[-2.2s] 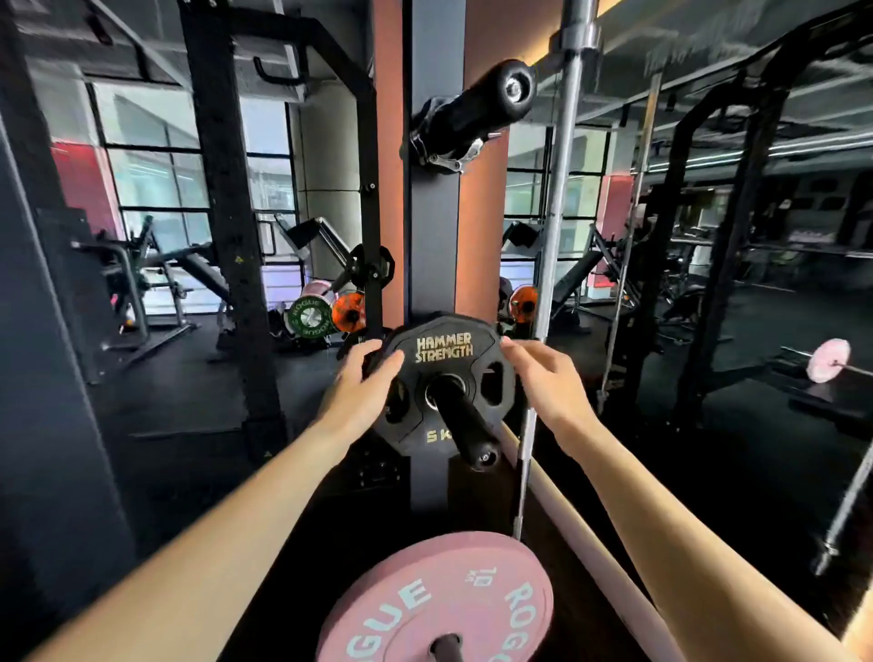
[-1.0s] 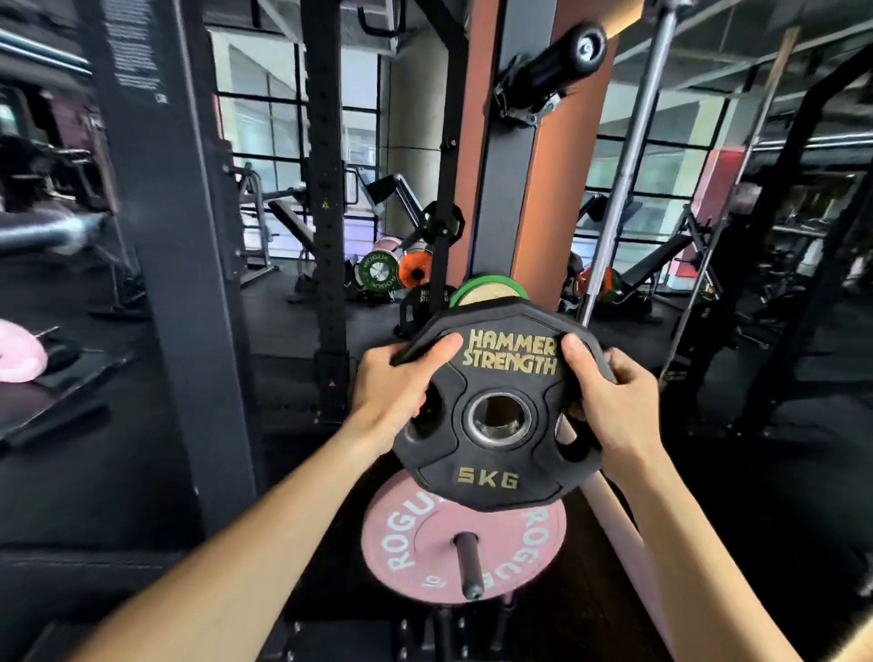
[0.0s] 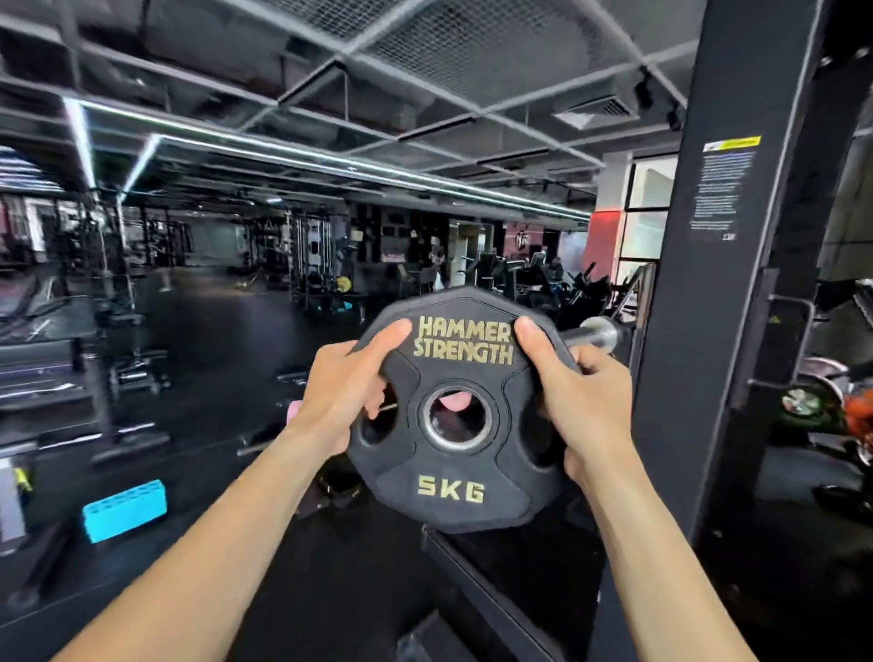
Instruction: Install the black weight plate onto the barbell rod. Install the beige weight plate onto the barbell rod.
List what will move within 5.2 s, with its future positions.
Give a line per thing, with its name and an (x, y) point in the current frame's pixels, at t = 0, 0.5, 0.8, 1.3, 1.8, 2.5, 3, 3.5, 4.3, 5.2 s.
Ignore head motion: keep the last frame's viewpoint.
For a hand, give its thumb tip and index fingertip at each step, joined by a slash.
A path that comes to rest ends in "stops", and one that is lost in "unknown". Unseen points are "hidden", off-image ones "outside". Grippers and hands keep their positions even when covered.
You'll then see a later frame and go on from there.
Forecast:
black 5 kg Hammer Strength weight plate: (457, 412) (433, 383) (432, 384) (449, 378) (510, 364) (590, 344) (594, 339) stops
left hand: (409, 326)/(402, 366) (389, 309)/(393, 345) (394, 308)/(397, 350) (423, 303)/(415, 340) (483, 301)/(480, 323) (566, 295)/(559, 311) (561, 297)/(557, 301) (583, 256)/(585, 260) outside outside
right hand: (520, 323)/(562, 380) (476, 306)/(518, 354) (463, 306)/(503, 358) (469, 316)/(495, 372) (535, 310)/(574, 366) (619, 299)/(644, 338) (634, 318)/(647, 324) (664, 356)/(663, 366) unknown

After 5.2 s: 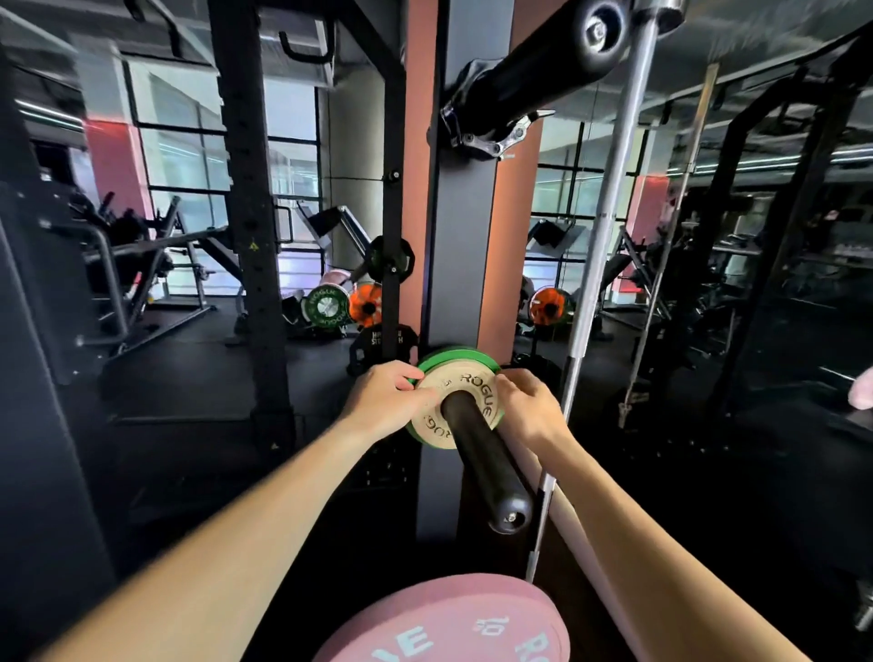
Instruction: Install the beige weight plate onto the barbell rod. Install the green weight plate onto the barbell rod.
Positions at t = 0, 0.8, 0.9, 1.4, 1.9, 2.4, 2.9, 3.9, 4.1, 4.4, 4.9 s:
small beige Rogue weight plate: (456, 405) (495, 499) (500, 510) (156, 555) hidden hidden hidden outside outside outside outside
left hand: (437, 392)/(428, 374) (488, 468)/(490, 465) (485, 475)/(493, 474) (25, 534)/(66, 516) unknown
right hand: (497, 377)/(490, 378) (546, 472)/(543, 489) (547, 475)/(542, 494) (194, 505)/(168, 527) unknown

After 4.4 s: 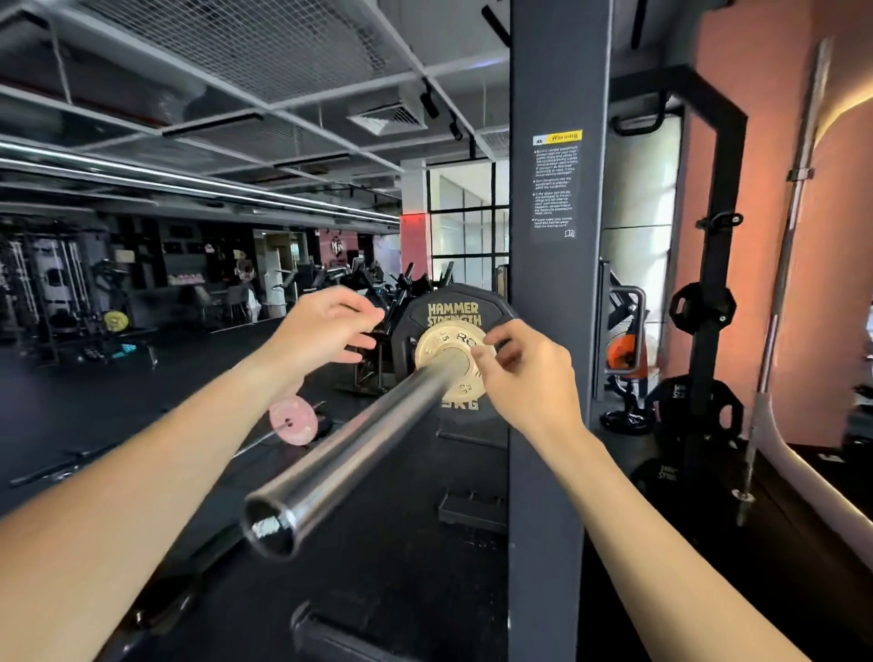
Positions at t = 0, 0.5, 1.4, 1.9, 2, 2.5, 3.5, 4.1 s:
small green Rogue weight plate: outside outside outside outside outside outside outside (264, 525)
left hand: (380, 312)/(378, 313) (617, 331)/(600, 335) outside outside outside outside (143, 459)/(169, 497) (245, 411)/(254, 432)
right hand: (478, 345)/(484, 345) (723, 386)/(729, 391) outside outside outside outside (276, 477)/(344, 517) (294, 434)/(334, 473)

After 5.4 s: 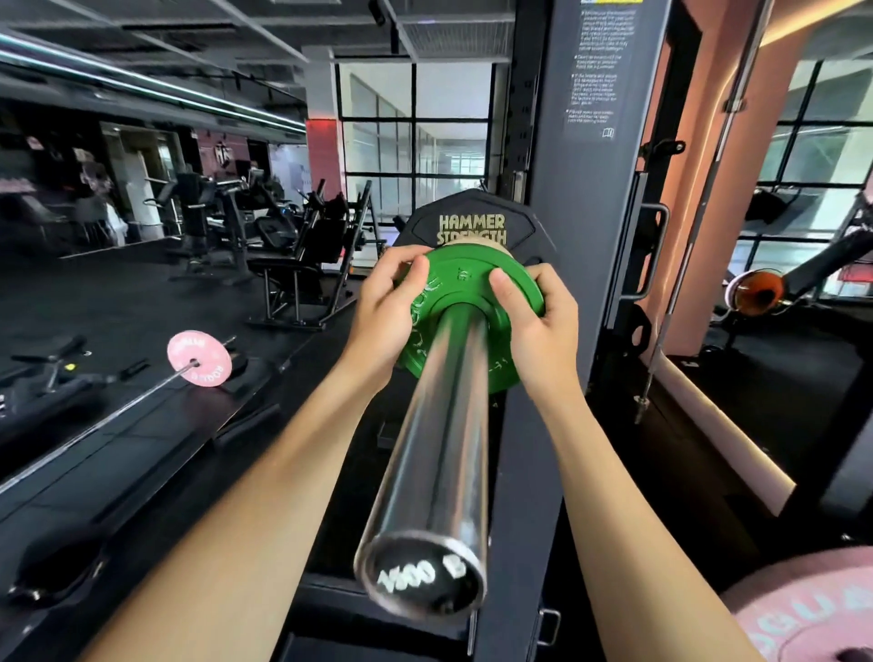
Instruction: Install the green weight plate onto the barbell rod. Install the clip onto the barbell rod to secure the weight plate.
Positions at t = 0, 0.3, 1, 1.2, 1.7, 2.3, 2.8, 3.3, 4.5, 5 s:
small green Rogue weight plate: (464, 318) (467, 297) (469, 289) stops
left hand: (423, 262)/(436, 252) (428, 263)/(432, 234) (458, 92)/(454, 86) outside unknown
right hand: (495, 276)/(510, 294) (498, 268)/(522, 243) (563, 199)/(574, 214) (750, 104)/(787, 134) unknown

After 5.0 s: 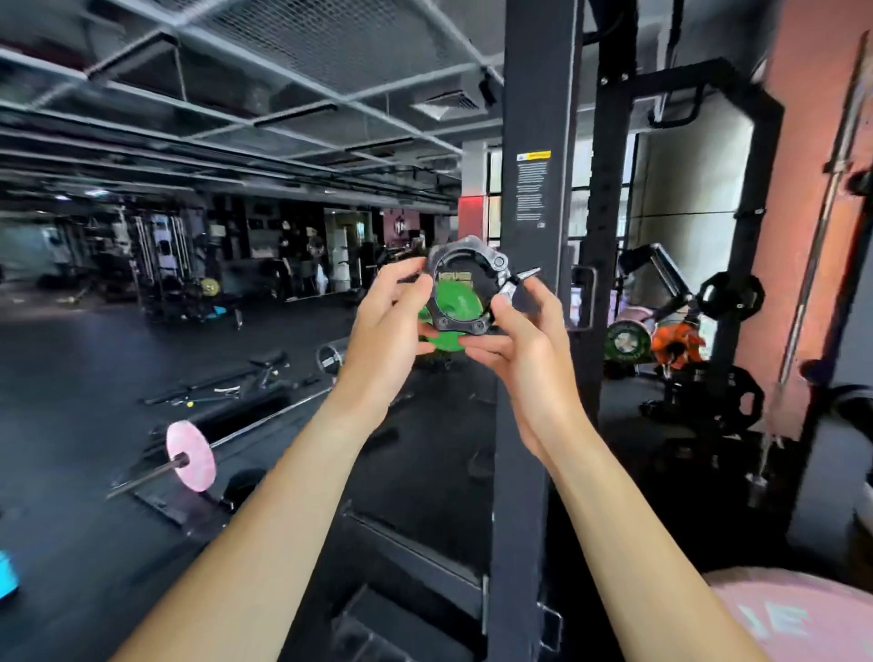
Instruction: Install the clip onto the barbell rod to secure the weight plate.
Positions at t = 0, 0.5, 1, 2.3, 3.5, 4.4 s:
black barbell collar clip: (467, 287) (329, 360) (322, 352) (435, 319) (439, 314) hidden
left hand: (425, 279)/(438, 266) (282, 352)/(297, 343) (288, 343)/(304, 333) (422, 323)/(427, 302) (422, 315)/(430, 304) (203, 296)/(210, 296)
right hand: (495, 299)/(518, 272) (342, 368)/(374, 339) (328, 354)/(360, 331) (442, 331)/(455, 301) (452, 321)/(462, 330) (231, 296)/(233, 305)

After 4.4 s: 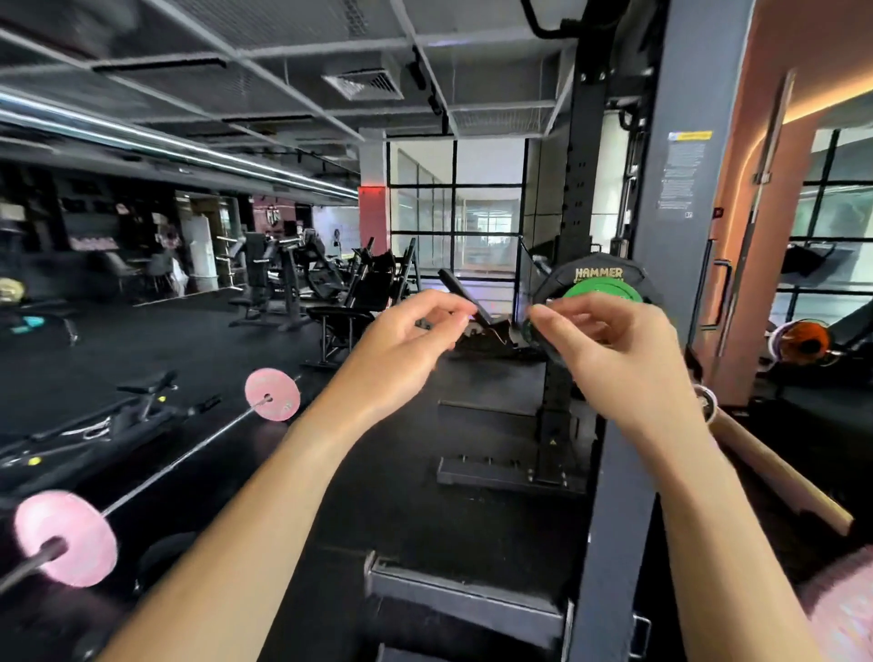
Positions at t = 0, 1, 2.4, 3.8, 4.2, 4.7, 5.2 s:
left hand: (464, 312)/(486, 313) (295, 324)/(295, 323) (393, 280)/(394, 280) (515, 269)/(517, 269) (556, 271)/(559, 271) (605, 271)/(610, 271) (631, 273)/(634, 273)
right hand: (535, 310)/(539, 327) (333, 335)/(340, 331) (406, 283)/(410, 283) (518, 270)/(522, 270) (555, 271)/(560, 271) (601, 272)/(605, 271) (619, 275)/(622, 275)

